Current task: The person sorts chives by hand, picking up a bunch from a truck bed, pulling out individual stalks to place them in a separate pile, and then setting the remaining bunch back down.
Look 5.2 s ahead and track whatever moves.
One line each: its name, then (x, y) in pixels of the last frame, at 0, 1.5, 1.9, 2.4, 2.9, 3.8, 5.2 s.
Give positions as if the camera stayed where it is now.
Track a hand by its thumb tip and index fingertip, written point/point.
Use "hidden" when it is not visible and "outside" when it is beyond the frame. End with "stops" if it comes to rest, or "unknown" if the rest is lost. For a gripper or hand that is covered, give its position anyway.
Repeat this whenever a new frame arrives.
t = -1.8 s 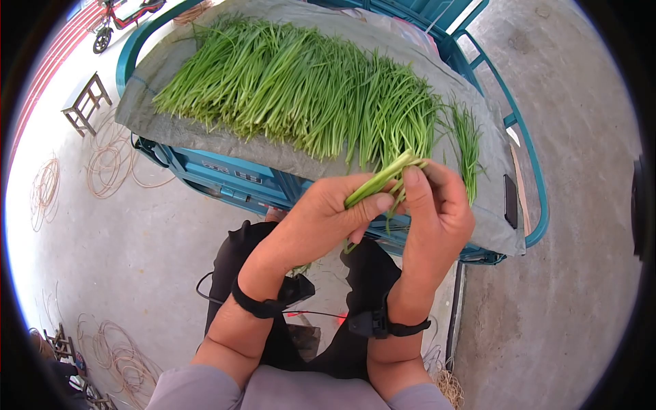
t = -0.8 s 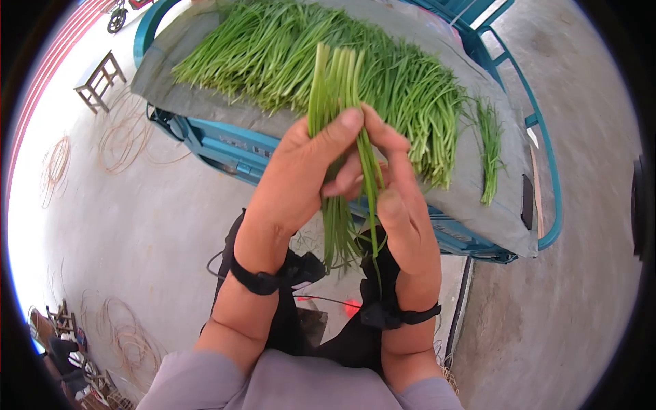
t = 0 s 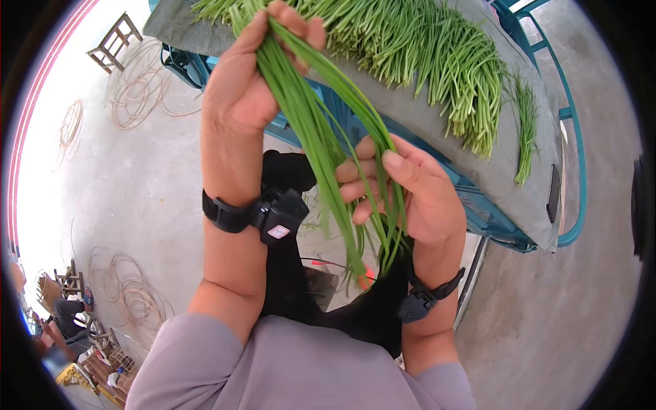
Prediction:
bunch of green chives: (320, 128) (311, 124) (292, 118) (378, 212) (359, 254) (535, 131) (531, 138)
left hand: (257, 15)/(275, 13) (209, 29)/(208, 27) (282, 9)/(307, 19) (462, 171)/(450, 191) (445, 252)/(432, 255) (467, 263)/(472, 265) (470, 211)/(476, 219)
right hand: (396, 150)/(361, 152) (450, 199)/(419, 206) (554, 196)/(542, 168) (441, 164)/(459, 132) (451, 227)/(450, 217) (526, 185)/(527, 192) (500, 94)/(508, 117)

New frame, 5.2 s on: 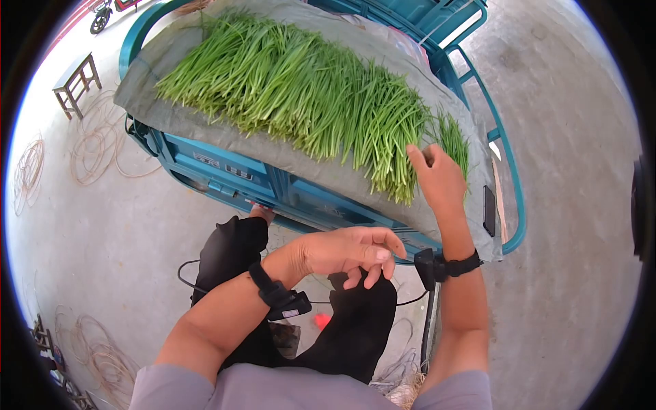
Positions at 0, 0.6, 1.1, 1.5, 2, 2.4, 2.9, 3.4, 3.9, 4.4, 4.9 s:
thin bunch of long chive stalks: hidden hidden (380, 222) (361, 224) (296, 224) (325, 221) (368, 225) (385, 218) (394, 239) (370, 204) (292, 183)
left hand: (389, 253)/(400, 257) (375, 216)/(383, 218) (373, 229)/(389, 213) (355, 200)/(366, 210) (274, 143)/(293, 149) (334, 169)/(347, 164) (384, 206)/(392, 205) (396, 211)/(400, 209) (400, 234)/(416, 226) (367, 193)/(369, 191) (257, 112)/(273, 113)
right hand: (414, 150)/(425, 165) (435, 160)/(441, 152) (381, 242)/(388, 233) (348, 240)/(349, 227) (319, 308)/(323, 309) (384, 269)/(386, 266) (422, 193)/(418, 197) (443, 211)/(428, 222) (413, 244)/(410, 248) (393, 226)/(401, 218) (462, 219)/(462, 213)

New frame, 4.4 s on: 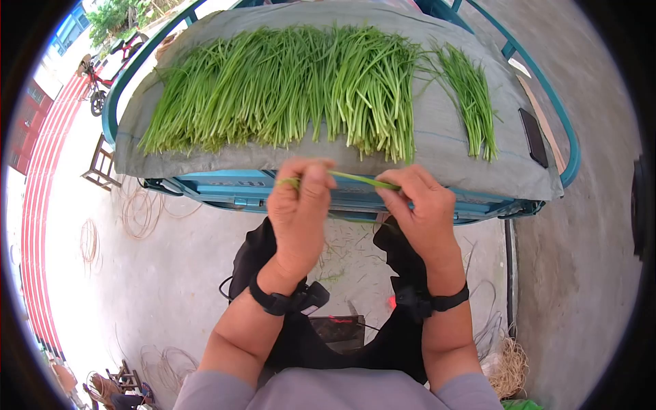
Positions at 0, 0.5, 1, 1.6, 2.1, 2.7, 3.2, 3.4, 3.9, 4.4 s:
thin bunch of long chive stalks: (333, 176) (245, 184) (235, 163) (196, 125) (270, 157) (361, 197) (368, 200) (378, 215) (353, 257) (203, 143)
left hand: (312, 167)/(322, 162) (185, 139)/(198, 132) (195, 106)/(200, 107) (218, 108)/(212, 111) (298, 133)/(295, 126) (386, 194)/(385, 182) (398, 191)/(397, 199) (408, 226)/(401, 234) (366, 285)/(354, 281) (195, 80)/(198, 85)
right hand: (383, 192)/(387, 179) (486, 156)/(485, 148) (458, 150)/(456, 142) (459, 151)/(456, 143) (420, 151)/(419, 144) (430, 156)/(433, 146) (412, 220)/(415, 222) (413, 182)/(404, 204) (547, 190)/(542, 177) (423, 152)/(427, 149)

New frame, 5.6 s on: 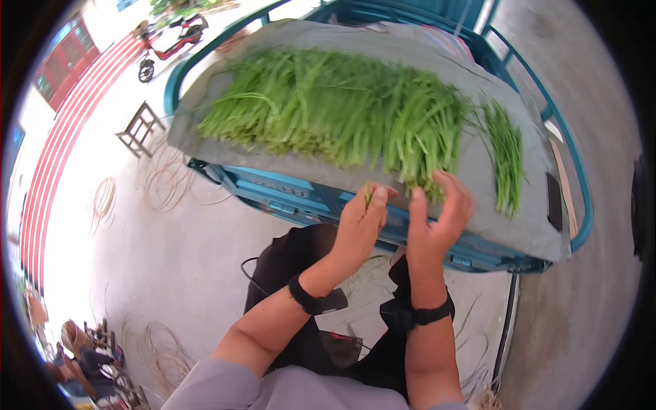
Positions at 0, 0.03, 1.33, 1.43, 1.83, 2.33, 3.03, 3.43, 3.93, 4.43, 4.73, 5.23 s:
thin bunch of long chive stalks: (368, 195) (361, 194) (292, 74) (301, 77) (358, 216) (355, 199) (347, 369) (321, 393) (314, 366) (225, 277) (206, 251) (338, 190)
left hand: (380, 189)/(392, 194) (374, 186)/(386, 190) (297, 83)/(292, 87) (314, 81)/(316, 87) (379, 187)/(399, 198) (367, 191)/(383, 185) (356, 361)/(391, 345) (343, 373)/(359, 391) (330, 340)/(348, 355) (165, 219)/(173, 222) (166, 199)/(182, 204) (372, 173)/(362, 158)
right hand: (420, 193)/(437, 176) (420, 192)/(435, 175) (372, 177)/(377, 158) (394, 175)/(405, 158) (412, 159)/(422, 146) (423, 165)/(427, 153) (366, 350)/(358, 334) (325, 365)/(315, 348) (310, 344)/(314, 305) (328, 326)/(335, 344) (419, 310)/(412, 324) (400, 287)/(391, 291)

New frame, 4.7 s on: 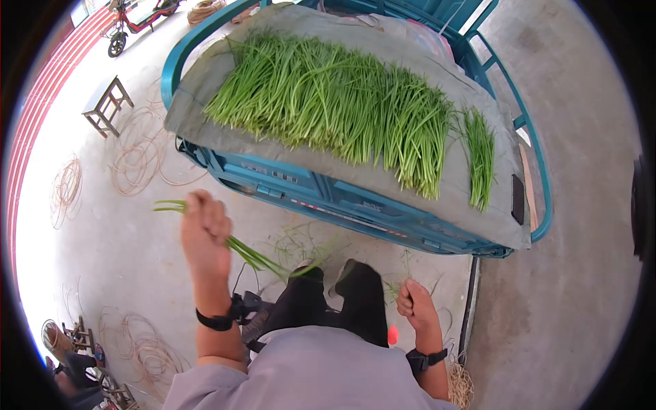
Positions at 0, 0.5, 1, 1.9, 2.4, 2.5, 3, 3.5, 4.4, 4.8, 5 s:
thin bunch of long chive stalks: (236, 245) (351, 185) (349, 184) (373, 127) (372, 125) (374, 124) (384, 128) (377, 120) (298, 127) (295, 139) (299, 136)
few loose chive stalks: hidden hidden hidden (403, 116) (413, 116) (415, 116) (423, 123) (424, 132) (460, 150) (473, 162) (481, 163)
left hand: (186, 194)/(206, 198) (379, 172)/(371, 157) (377, 166)/(366, 166) (409, 111)/(403, 112) (388, 88)/(400, 92) (395, 88)/(404, 95) (405, 103)/(410, 108) (373, 84)/(386, 86) (233, 73)/(234, 67) (221, 79)/(221, 74) (226, 76)/(226, 70)
right hand: (409, 285)/(404, 297) (393, 266)/(384, 270) (431, 240)/(421, 243) (407, 128)/(409, 116) (414, 103)/(398, 113) (416, 106)/(400, 115) (419, 114)/(406, 115) (419, 124)/(409, 129) (447, 130)/(437, 136) (472, 130)/(462, 134) (488, 129)/(479, 128)

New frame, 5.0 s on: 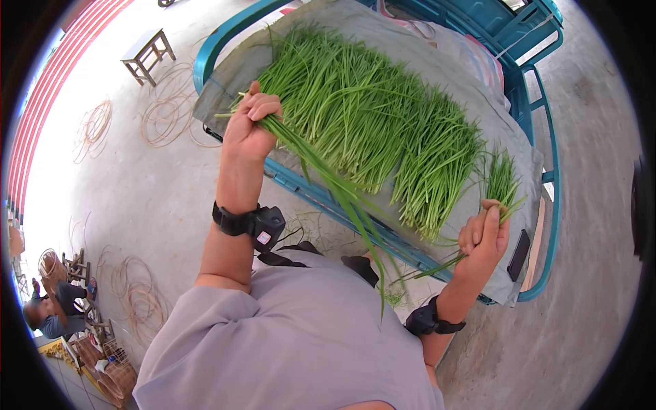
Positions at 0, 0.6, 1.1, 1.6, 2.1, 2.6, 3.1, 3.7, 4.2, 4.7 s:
thin bunch of long chive stalks: (313, 162) (336, 179) (331, 180) (385, 200) (388, 206) (385, 209) (396, 204) (399, 194) (393, 193) (388, 193)
few loose chive stalks: (474, 241) (407, 224) (466, 256) (433, 199) (430, 197) (421, 194) hidden hidden hidden hidden
left hand: (252, 87)/(252, 83) (269, 92)/(276, 88) (279, 91)/(290, 85) (416, 174)/(429, 179) (414, 174)/(425, 185) (406, 178)/(423, 185) (412, 146)/(428, 160) (397, 97)/(409, 105) (387, 101)/(397, 106) (384, 102)/(395, 107)
right hand: (494, 210)/(486, 205) (374, 230)/(384, 217) (441, 256)/(428, 245) (439, 191)/(442, 166) (432, 196)/(442, 168) (429, 192)/(438, 167) (415, 207)/(419, 169) (409, 207)/(387, 196) (414, 197)/(378, 191) (401, 225)/(375, 197)

